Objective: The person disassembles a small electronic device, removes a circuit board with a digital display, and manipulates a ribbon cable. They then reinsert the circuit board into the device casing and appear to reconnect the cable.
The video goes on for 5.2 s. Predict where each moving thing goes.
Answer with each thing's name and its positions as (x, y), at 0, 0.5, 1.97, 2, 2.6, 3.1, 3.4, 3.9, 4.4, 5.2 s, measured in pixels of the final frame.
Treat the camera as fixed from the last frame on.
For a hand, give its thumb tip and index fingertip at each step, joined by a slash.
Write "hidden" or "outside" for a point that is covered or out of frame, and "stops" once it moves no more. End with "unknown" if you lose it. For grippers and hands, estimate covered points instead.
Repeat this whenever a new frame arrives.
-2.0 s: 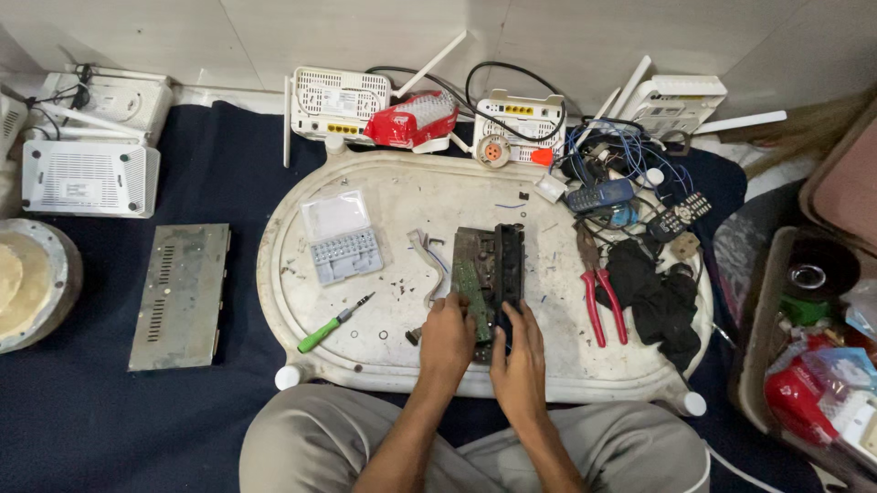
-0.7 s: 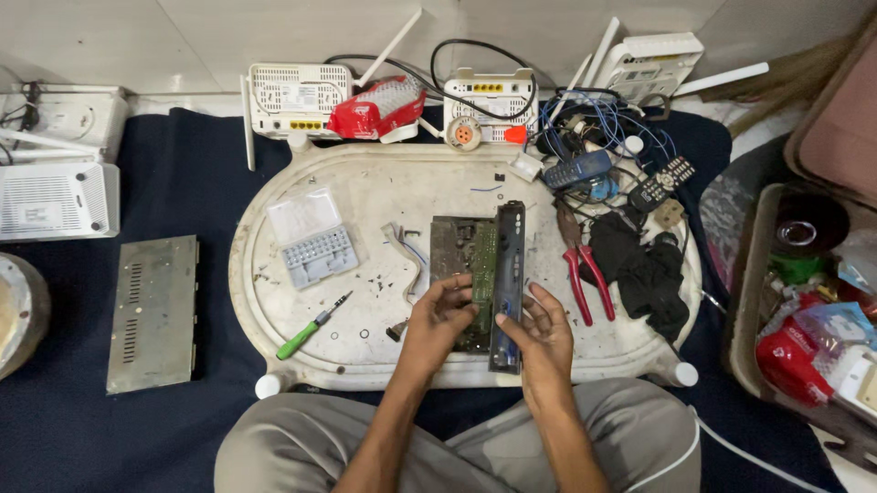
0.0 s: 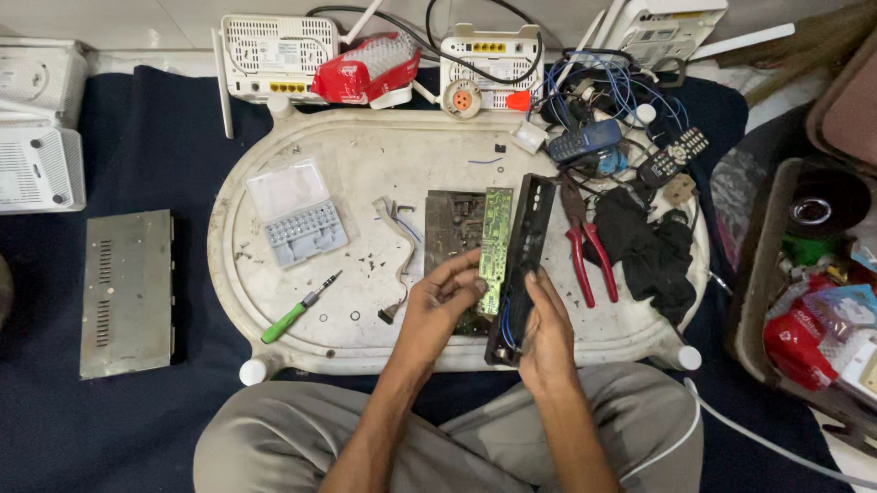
narrow green display circuit board: (495, 249) (502, 246) (427, 264) (427, 266) (415, 265) (420, 253) stops
black front panel with blue wires: (521, 270) (516, 273) (558, 292) (558, 294) (566, 297) (552, 299) (538, 299) (569, 305) (535, 311) (528, 291)
open metal device chassis: (456, 244) (456, 244) (456, 244) (456, 244) (456, 244) (456, 244) (469, 256) (476, 263) (477, 246) (453, 292)
left hand: (480, 288)/(481, 255) (484, 287)/(482, 251) (416, 289)/(413, 275) (416, 292)/(413, 279) (403, 293)/(399, 281) (424, 290)/(426, 279) (449, 317)/(454, 310) (463, 299)/(460, 292) (505, 284)/(489, 272) (408, 280)/(429, 261)
right hand: (532, 276)/(516, 259) (532, 277)/(517, 260) (579, 290)/(566, 277) (579, 291)/(564, 280) (583, 299)/(573, 289) (551, 297)/(547, 288) (540, 300)/(534, 294) (573, 304)/(569, 293) (545, 304)/(530, 296) (536, 292)/(526, 282)

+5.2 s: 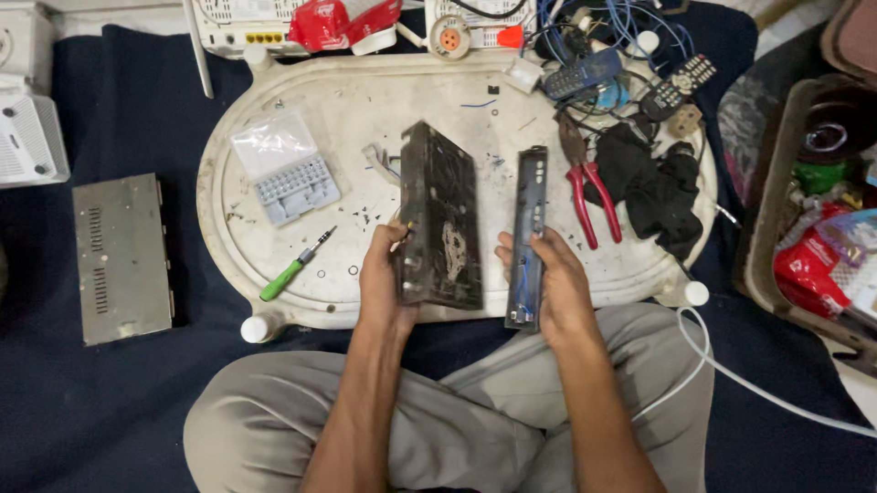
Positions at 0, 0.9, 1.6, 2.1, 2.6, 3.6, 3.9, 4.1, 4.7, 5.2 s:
narrow green display circuit board: (411, 201) (411, 201) (411, 201) (411, 201) (411, 201) (411, 201) (411, 201) (411, 201) (411, 201) (413, 183)
black front panel with blue wires: (528, 238) (556, 240) (524, 221) (512, 235) (517, 222) (502, 246) (514, 244) (519, 237) (507, 243) (490, 251)
open metal device chassis: (441, 219) (494, 185) (499, 158) stops
left hand: (401, 230)/(423, 210) (531, 241)/(529, 231) (468, 197)/(464, 185) (504, 223)/(499, 202) (497, 213)/(498, 192) (502, 242)/(497, 221) (501, 250)/(513, 214) (499, 233)/(510, 208) (475, 230)/(483, 215) (425, 235)/(428, 219)
right hand: (536, 238)/(526, 230) (558, 234)/(549, 226) (548, 223)/(519, 207) (540, 240)/(515, 214) (540, 238)/(525, 211) (529, 249)/(516, 215) (538, 240)/(522, 216) (548, 233)/(524, 213) (519, 233)/(505, 218) (508, 236)/(495, 230)

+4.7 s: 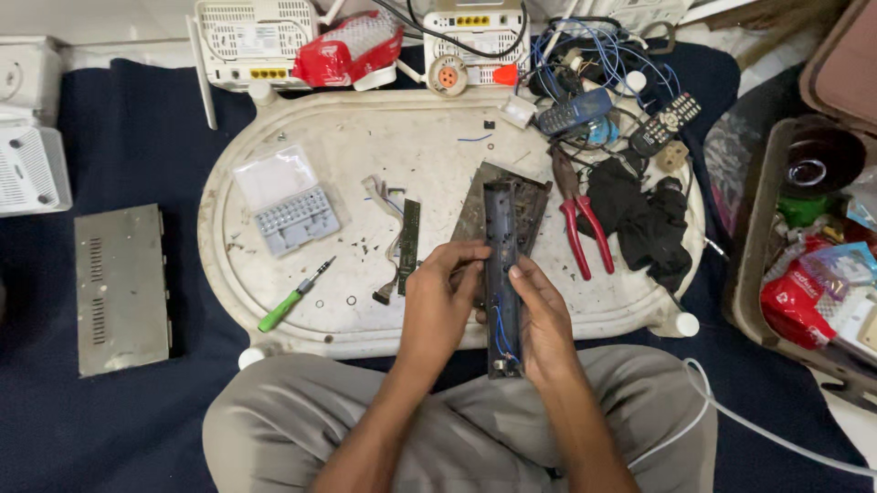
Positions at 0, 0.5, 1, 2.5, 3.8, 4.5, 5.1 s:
left hand: (472, 268)/(479, 253) (423, 269)/(426, 253) (448, 243)/(441, 239) (495, 273)/(503, 241) (486, 270)/(483, 250) (503, 256)/(505, 231) (488, 260)/(485, 234)
right hand: (515, 270)/(501, 254) (504, 272)/(491, 264) (507, 269)/(491, 264) (522, 272)/(503, 252) (522, 276)/(503, 249) (530, 275)/(516, 247) (536, 269)/(521, 230)

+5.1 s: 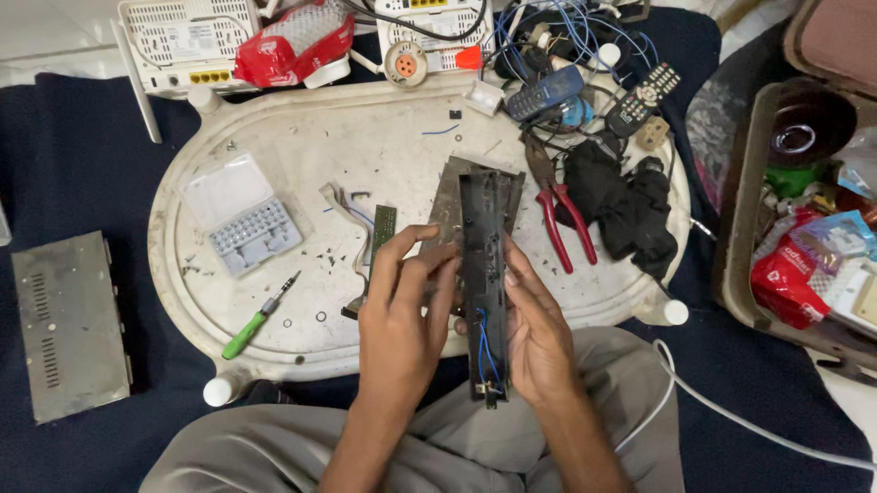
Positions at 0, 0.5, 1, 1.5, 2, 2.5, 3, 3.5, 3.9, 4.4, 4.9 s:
black front panel with blue wires: (485, 286) (463, 278) (480, 292) (484, 309) (490, 315) (489, 310) (491, 308) (463, 318) (474, 303) (461, 299) (451, 304)
small grey plastic button piece: hidden hidden (453, 247) (444, 282) (452, 305) (444, 285) hidden hidden hidden hidden hidden
left hand: (455, 274)/(449, 248) (447, 267)/(446, 233) (438, 249)/(444, 239) (423, 275)/(431, 275) (432, 303)/(430, 295) (424, 274)/(450, 261) (456, 289)/(466, 264) (459, 322)/(456, 307) (473, 288)/(468, 274) (453, 292)/(455, 262) (441, 283)/(438, 267)
right hand: (512, 277)/(495, 234) (485, 272)/(470, 237) (502, 280)/(486, 243) (515, 311)/(501, 250) (519, 324)/(511, 259) (515, 317)/(511, 261) (518, 317)/(513, 256) (493, 323)/(484, 265) (495, 305)/(489, 261) (478, 295)/(473, 258) (473, 291)/(460, 253)

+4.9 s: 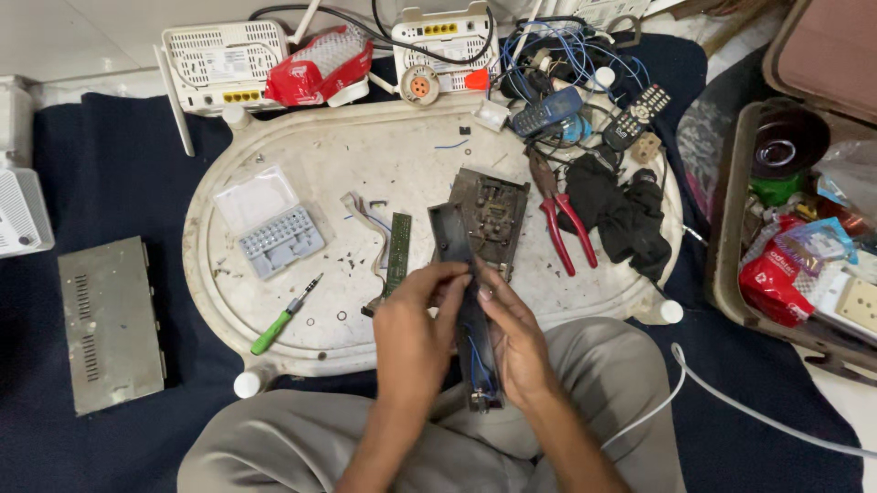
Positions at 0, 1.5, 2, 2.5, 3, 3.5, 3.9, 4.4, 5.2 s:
black front panel with blue wires: (466, 304) (476, 306) (470, 303) (472, 303) (473, 296) (476, 295) (476, 297) (484, 292) (496, 291)
left hand: (458, 283)/(454, 269) (474, 294)/(463, 277) (464, 296)/(459, 278) (467, 292)/(451, 276) (474, 284)/(462, 269) (474, 285)/(469, 260) (464, 302)/(469, 271) (464, 300)/(466, 274) (405, 279)/(405, 267)
right hand: (486, 292)/(472, 258) (499, 304)/(494, 262) (494, 301)/(483, 259) (494, 302)/(485, 260) (497, 298)/(491, 261) (496, 296)/(488, 256) (500, 294)/(485, 256) (508, 287)/(489, 252) (515, 279)/(500, 246)

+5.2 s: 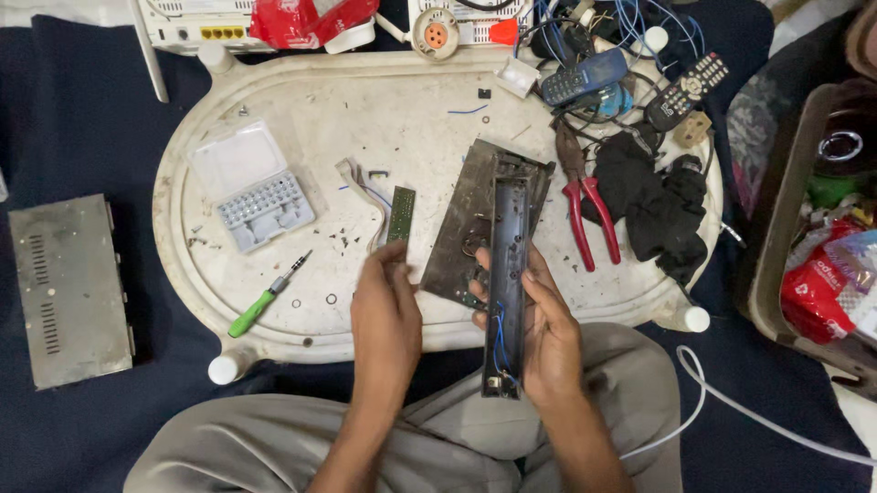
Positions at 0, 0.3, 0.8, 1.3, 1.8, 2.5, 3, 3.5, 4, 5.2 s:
narrow green display circuit board: (400, 222) (403, 229) (420, 241) (469, 241) (486, 268) (445, 249) (460, 250) (463, 226) (456, 252) (419, 231)
black front panel with blue wires: (507, 286) (497, 286) (489, 286) (503, 276) (515, 287) (508, 277) (509, 271) (507, 271) (511, 275) (502, 268)
left hand: (404, 265)/(405, 250) (394, 264)/(384, 246) (422, 271)/(409, 262) (454, 277)/(455, 258) (464, 311)/(465, 287) (435, 284)/(429, 268) (457, 294)/(407, 265) (454, 276)/(401, 246) (446, 295)/(384, 263) (427, 263)/(414, 234)
right hand: (530, 276)/(515, 235) (521, 274)/(509, 236) (510, 272)/(490, 243) (527, 271)/(503, 250) (541, 286)/(516, 256) (531, 272)/(502, 243) (510, 270)/(495, 242) (506, 276)/(494, 247) (502, 274)/(484, 258) (472, 282)/(517, 251)

